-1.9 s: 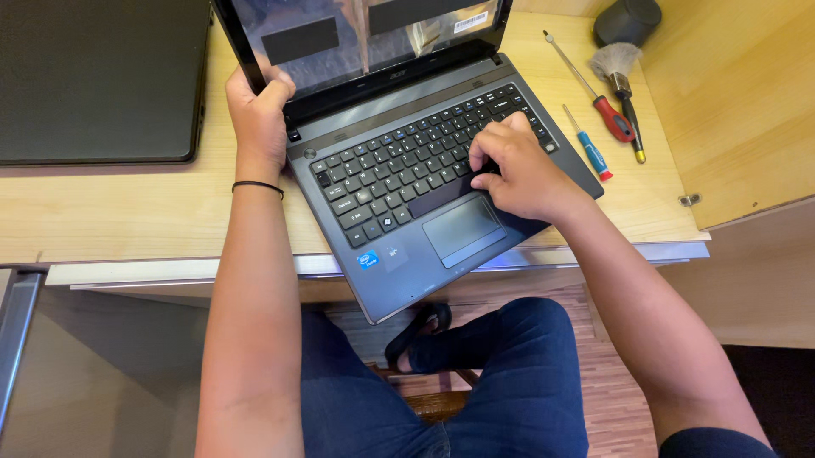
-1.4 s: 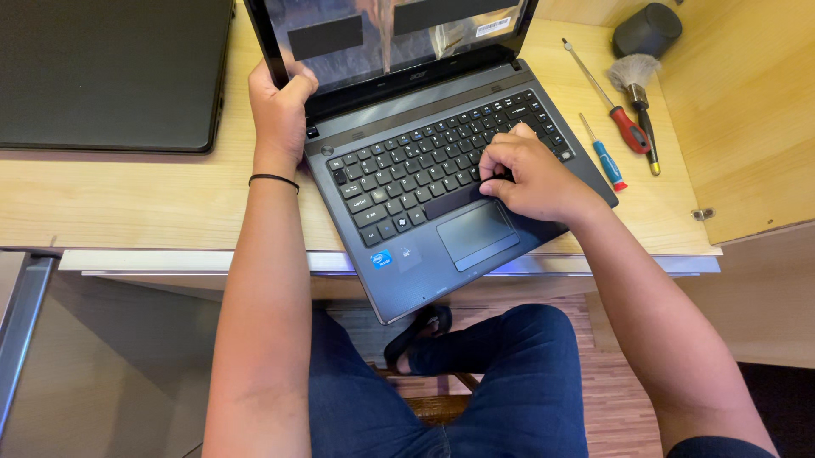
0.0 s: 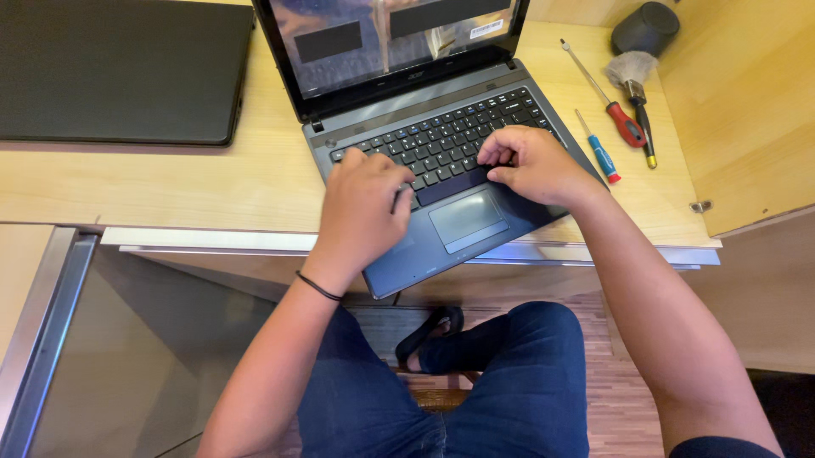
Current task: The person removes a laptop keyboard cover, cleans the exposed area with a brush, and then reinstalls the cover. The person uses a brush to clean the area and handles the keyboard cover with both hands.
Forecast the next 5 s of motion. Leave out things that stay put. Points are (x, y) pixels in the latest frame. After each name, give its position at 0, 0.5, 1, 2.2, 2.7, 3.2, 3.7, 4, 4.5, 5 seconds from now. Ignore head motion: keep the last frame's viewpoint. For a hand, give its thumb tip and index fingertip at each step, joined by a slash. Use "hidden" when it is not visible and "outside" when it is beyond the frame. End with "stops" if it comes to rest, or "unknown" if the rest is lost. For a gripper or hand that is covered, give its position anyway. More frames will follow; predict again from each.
left hand: (406, 194)/(411, 185) (426, 198)/(422, 192) (425, 189)/(422, 188) (427, 200)/(431, 199) (430, 191)/(428, 195) (428, 187)/(430, 191) (424, 202)/(428, 189) (423, 204)/(422, 203) (423, 196)/(415, 208) (422, 195)/(420, 203)
right hand: (490, 179)/(483, 164) (493, 175)/(486, 169) (482, 171)/(481, 167) (498, 179)/(486, 163) (483, 164)/(484, 169) (484, 159)/(484, 164) (486, 165)/(492, 172) (484, 174)/(496, 183) (480, 169)/(492, 182) (483, 164)/(490, 176)

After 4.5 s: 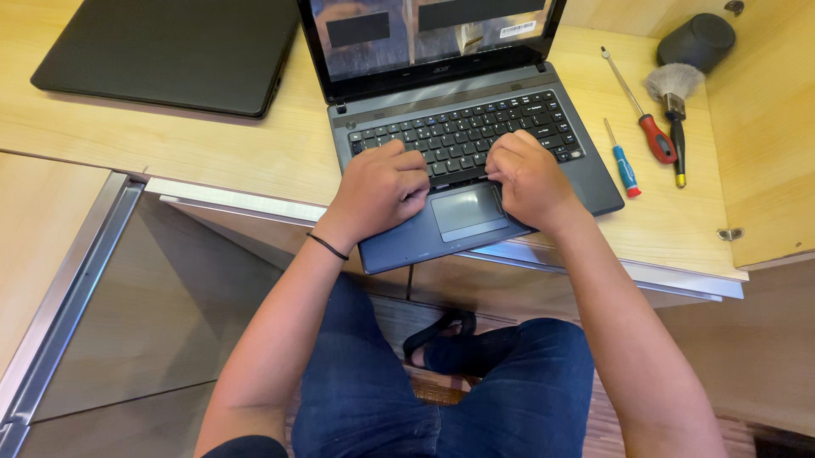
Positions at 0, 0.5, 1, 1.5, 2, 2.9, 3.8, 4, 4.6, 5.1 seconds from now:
black spacebar keycap: (460, 177) (460, 174) (459, 174) (460, 173) (462, 175) (462, 178) (467, 174) (476, 172) stops
left hand: (423, 182)/(414, 192) (422, 181)/(418, 188) (425, 177)/(415, 187) (424, 178)/(413, 188) (427, 183)/(425, 180) (427, 182)/(423, 182) (465, 185)/(460, 172) (470, 171)/(461, 172) (470, 167)/(461, 168) (472, 161)/(459, 164)
right hand: (486, 164)/(497, 179) (491, 160)/(498, 173) (486, 165)/(493, 173) (491, 167)/(493, 173) (503, 154)/(496, 163) (489, 164)/(498, 165) (494, 161)/(494, 161) (526, 132)/(522, 130) (503, 169)/(501, 158) (490, 165)/(491, 161)

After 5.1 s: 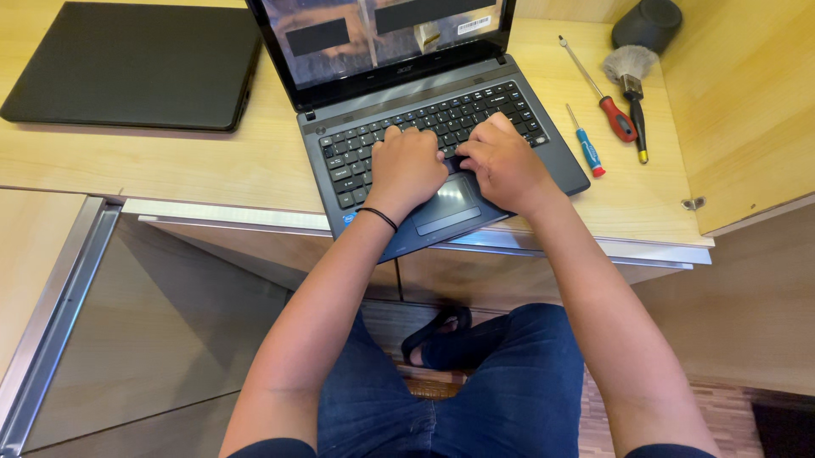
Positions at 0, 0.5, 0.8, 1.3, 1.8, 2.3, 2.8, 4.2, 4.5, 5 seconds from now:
black spacebar keycap: (451, 165) (453, 167) (450, 164) (456, 160) (455, 159) (440, 162) (435, 164) stops
left hand: (441, 156)/(430, 159) (443, 159)/(447, 154) (445, 163)/(450, 172) (449, 161)/(450, 163) (449, 162)/(449, 159) (419, 170)/(421, 175) (416, 171)/(413, 174) (400, 174)/(399, 177) stops
right hand: (458, 158)/(459, 153) (477, 156)/(466, 148) (493, 135)/(482, 132) (503, 131)/(492, 127) (470, 160)/(465, 154) (467, 158)/(466, 159) (462, 154)/(465, 159) stops

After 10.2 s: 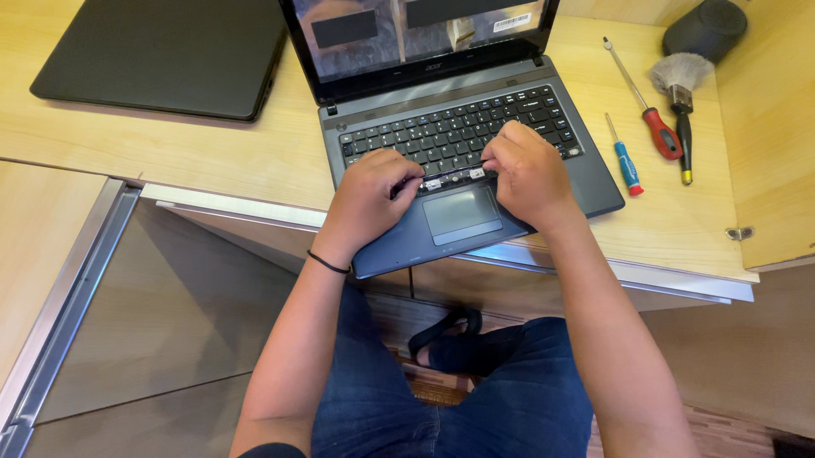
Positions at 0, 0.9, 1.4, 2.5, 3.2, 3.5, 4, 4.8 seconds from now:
black spacebar keycap: (453, 172) (455, 170) (460, 163) (451, 160) (451, 163) (456, 163) (458, 294) (457, 352)
left hand: (417, 178)/(423, 178) (427, 186)/(427, 184) (435, 177)/(435, 179) (420, 175)/(419, 167) (412, 168)/(414, 172) (413, 167)/(415, 172) (394, 301)/(385, 315) (396, 375)/(400, 380)
right hand: (481, 155)/(489, 161) (484, 156)/(490, 161) (495, 146)/(497, 152) (493, 151)/(488, 143) (502, 156)/(486, 149) (500, 163)/(489, 152) (521, 299)/(539, 268) (518, 334)/(535, 312)

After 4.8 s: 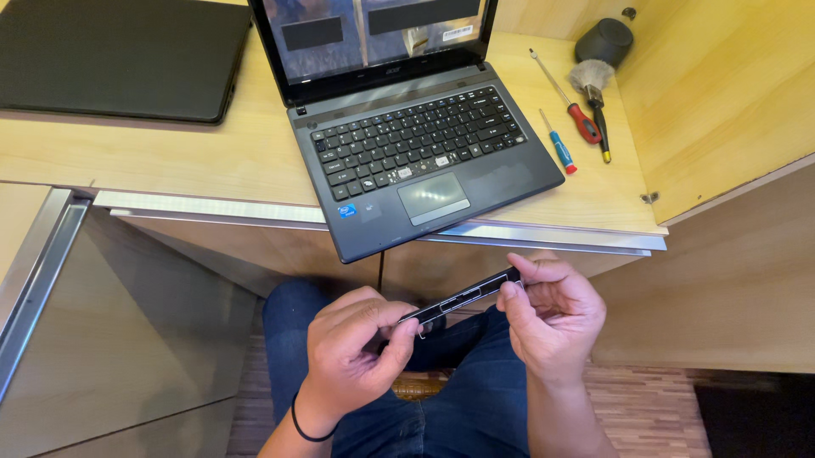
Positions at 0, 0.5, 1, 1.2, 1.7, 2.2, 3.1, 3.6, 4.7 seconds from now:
black spacebar keycap: (458, 299) (462, 313) (466, 317) (464, 318) (463, 315) (462, 318) (441, 274) (437, 288) (392, 263)
black-handled cleaning brush: (596, 104) (596, 104) (596, 104) (596, 104) (596, 104) (596, 104) (596, 104) (596, 104) (643, 79)
left hand: (416, 317)/(417, 324) (411, 326)/(414, 340) (420, 333)/(420, 354) (420, 335)/(421, 353) (418, 332)/(420, 347) (422, 337)/(418, 352) (422, 304)/(428, 268) (396, 286)/(440, 285) (372, 285)/(392, 257)
right hand: (503, 283)/(516, 262) (508, 306)/(516, 284) (513, 295)/(517, 282) (512, 292)/(512, 282) (512, 297)/(514, 281) (512, 295)/(514, 286) (481, 247)/(482, 241) (468, 254)/(468, 247) (667, 125)/(661, 131)

